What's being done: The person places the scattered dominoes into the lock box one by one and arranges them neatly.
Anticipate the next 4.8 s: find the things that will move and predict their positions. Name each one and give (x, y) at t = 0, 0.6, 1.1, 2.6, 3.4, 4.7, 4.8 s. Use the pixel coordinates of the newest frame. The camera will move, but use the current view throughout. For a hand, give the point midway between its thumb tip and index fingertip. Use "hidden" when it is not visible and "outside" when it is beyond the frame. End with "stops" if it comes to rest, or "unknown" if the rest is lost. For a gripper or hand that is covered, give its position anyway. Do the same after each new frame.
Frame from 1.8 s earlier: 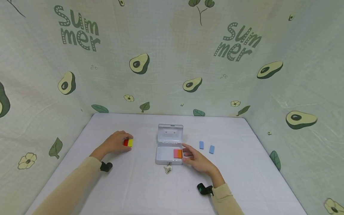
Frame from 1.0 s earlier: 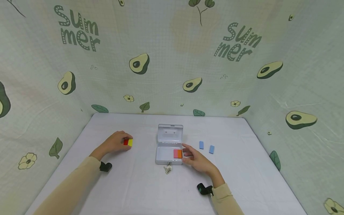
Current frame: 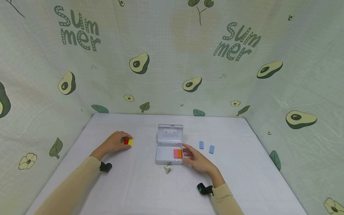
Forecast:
yellow domino: (131, 142) (133, 141) (136, 140) (157, 145) (165, 148) (171, 151) (171, 151)
left hand: (130, 144) (132, 144) (137, 143) (159, 148) (167, 151) (173, 154) (174, 154)

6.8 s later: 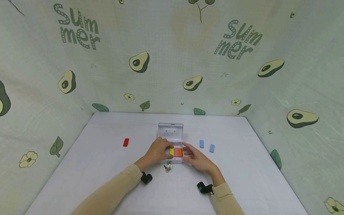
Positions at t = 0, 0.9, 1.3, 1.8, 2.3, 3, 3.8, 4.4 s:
left hand: (174, 155) (175, 155) (175, 155) (175, 155) (175, 155) (175, 154) (173, 153) (167, 150)

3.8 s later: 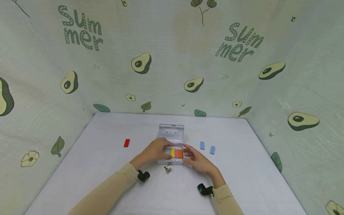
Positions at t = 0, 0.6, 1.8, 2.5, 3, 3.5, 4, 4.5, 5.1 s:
left hand: (173, 154) (168, 151) (145, 144) (134, 144) (129, 145) stops

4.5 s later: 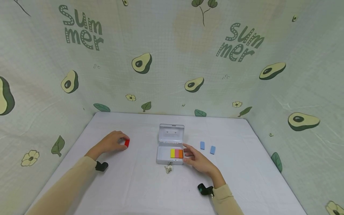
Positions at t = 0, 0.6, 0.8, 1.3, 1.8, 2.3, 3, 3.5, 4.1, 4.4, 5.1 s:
red domino: (127, 143) (127, 143) (128, 143) (133, 142) (139, 142) (145, 142) (153, 144) (159, 145) (165, 148) (167, 149) (168, 152)
left hand: (126, 145) (126, 145) (127, 145) (133, 144) (140, 145) (145, 145) (154, 146) (161, 148) (166, 151) (168, 153) (170, 154)

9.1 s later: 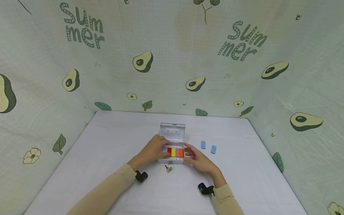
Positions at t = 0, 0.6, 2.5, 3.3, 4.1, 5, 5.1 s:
left hand: (171, 152) (167, 148) (160, 150) stops

